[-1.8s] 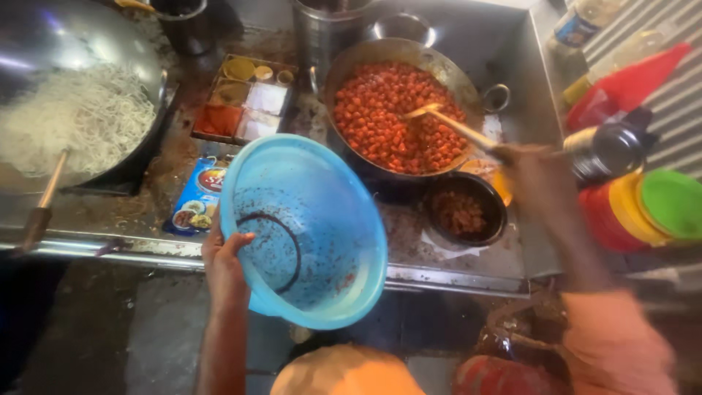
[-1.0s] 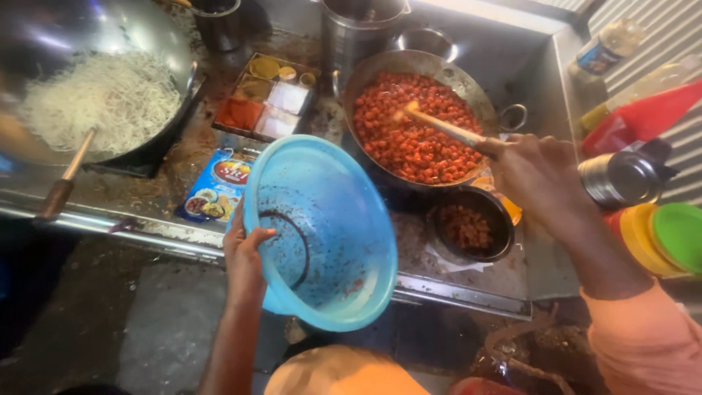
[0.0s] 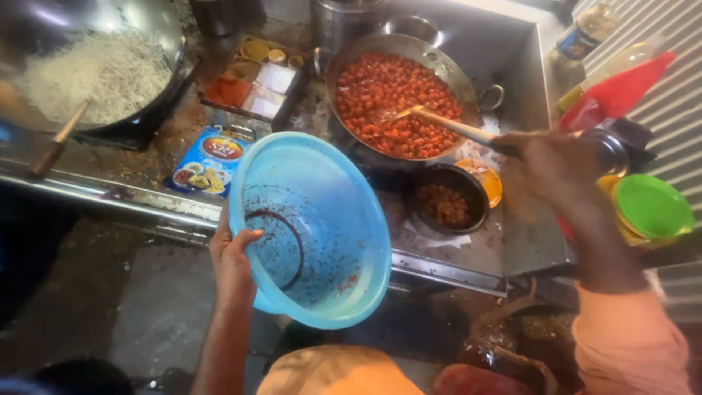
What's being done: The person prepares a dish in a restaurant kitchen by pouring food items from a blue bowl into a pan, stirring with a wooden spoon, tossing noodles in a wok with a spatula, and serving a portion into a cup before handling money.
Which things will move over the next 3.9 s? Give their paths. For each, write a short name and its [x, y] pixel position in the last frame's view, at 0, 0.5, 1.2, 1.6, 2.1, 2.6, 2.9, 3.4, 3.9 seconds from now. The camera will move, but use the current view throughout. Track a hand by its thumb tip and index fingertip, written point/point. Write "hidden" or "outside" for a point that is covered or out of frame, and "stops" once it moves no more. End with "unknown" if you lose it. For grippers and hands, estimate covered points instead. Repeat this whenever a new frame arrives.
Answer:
large blue plastic bowl: [310, 229] [347, 275] outside hidden hidden hidden hidden hidden hidden
long-handled stirring spoon: [468, 132] [447, 190] hidden hidden hidden hidden hidden [506, 273] [506, 273]
left hand: [260, 238]/[242, 193] [283, 281]/[274, 238] outside unknown
right hand: [496, 159]/[488, 144] [464, 241]/[468, 215] outside unknown

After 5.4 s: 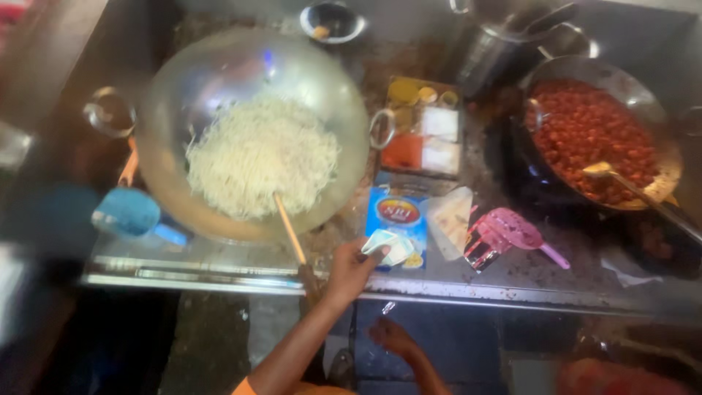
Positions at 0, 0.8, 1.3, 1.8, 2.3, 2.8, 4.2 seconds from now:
light blue banknote: [387, 247] [376, 295] [497, 363] outside outside outside outside
left hand: [387, 248]/[387, 243] [375, 298]/[377, 288] [502, 375]/[488, 364] outside outside outside outside
right hand: [369, 325]/[372, 334] [371, 274]/[377, 269] outside/[522, 368] outside outside outside outside

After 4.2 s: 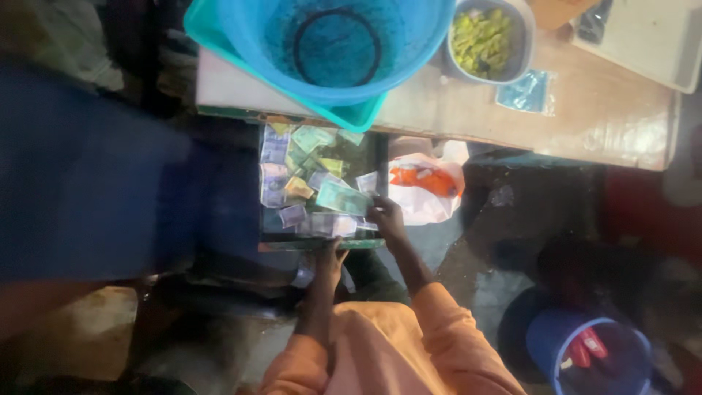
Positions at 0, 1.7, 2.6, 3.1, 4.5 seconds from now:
yellow banknote: [330, 166] [373, 287] outside outside hidden
left hand: [352, 241]/[346, 228] [343, 238]/[352, 226] outside outside outside
right hand: [371, 211]/[368, 200] [384, 285]/[386, 290] outside outside outside

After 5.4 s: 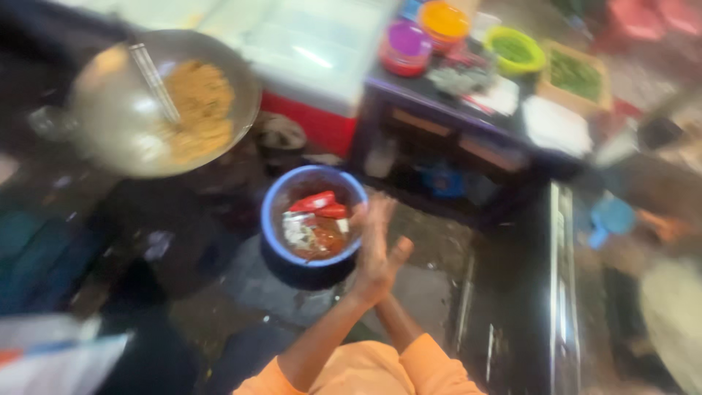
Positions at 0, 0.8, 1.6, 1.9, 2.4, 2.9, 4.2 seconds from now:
left hand: [390, 248]/[387, 218] [445, 236]/[448, 205] [276, 202]/[259, 180] [200, 174]/[185, 155] [115, 160]/[109, 152] [111, 159]/[107, 151] [91, 177]/[90, 170]
right hand: [372, 241]/[370, 219] [460, 236]/[451, 219] [278, 185]/[268, 181] [207, 101]/[201, 103] [148, 12]/[151, 15] [140, 14]/[146, 19] [102, 6]/[122, 9]

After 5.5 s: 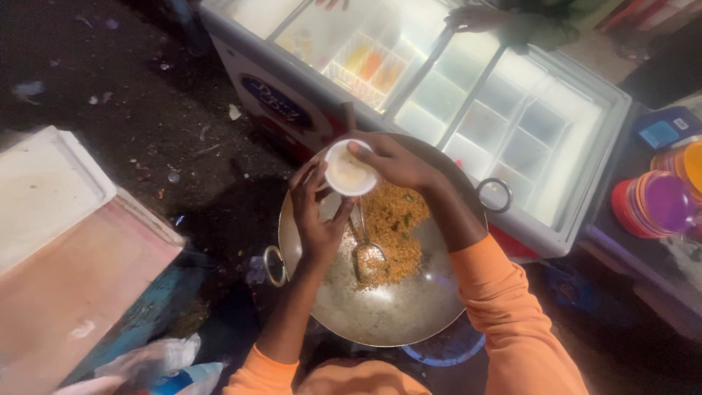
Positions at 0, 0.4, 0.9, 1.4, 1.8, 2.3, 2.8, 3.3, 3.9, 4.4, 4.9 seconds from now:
small white cup: [351, 168] [355, 171] [352, 172] [352, 173] [353, 172] [354, 171] [355, 168] [358, 161] [368, 128] [393, 63] [373, 31]
left hand: [357, 196]/[322, 163] [360, 199]/[325, 172] [359, 197]/[325, 174] [359, 198]/[325, 176] [359, 198]/[323, 178] [360, 198]/[330, 170] [359, 196]/[330, 167] [370, 190]/[334, 156] [355, 147]/[343, 121] [358, 155]/[353, 134] [351, 159]/[347, 143]
right hand: [352, 150]/[337, 155] [362, 136]/[351, 147] [356, 138]/[348, 151] [353, 137]/[347, 158] [357, 140]/[340, 150] [357, 152]/[346, 154] [358, 149]/[348, 151] [363, 143]/[351, 148] [377, 132]/[374, 114] [403, 66]/[399, 77] [383, 36]/[379, 36]

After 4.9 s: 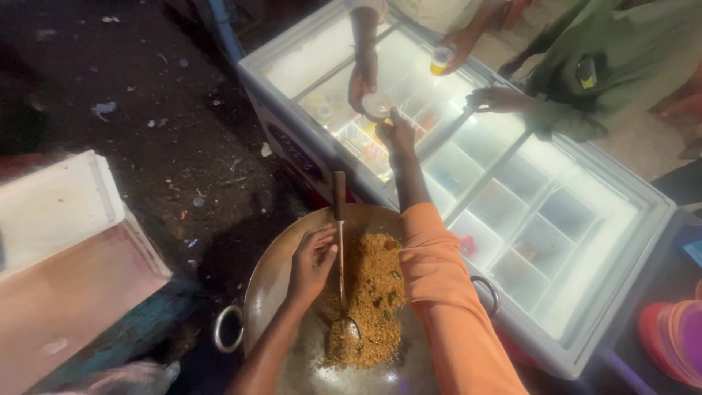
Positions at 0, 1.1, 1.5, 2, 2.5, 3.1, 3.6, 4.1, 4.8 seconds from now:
left hand: [336, 246]/[334, 228] outside outside outside outside outside outside outside outside
right hand: [386, 113]/[383, 111] outside outside outside outside outside outside outside outside

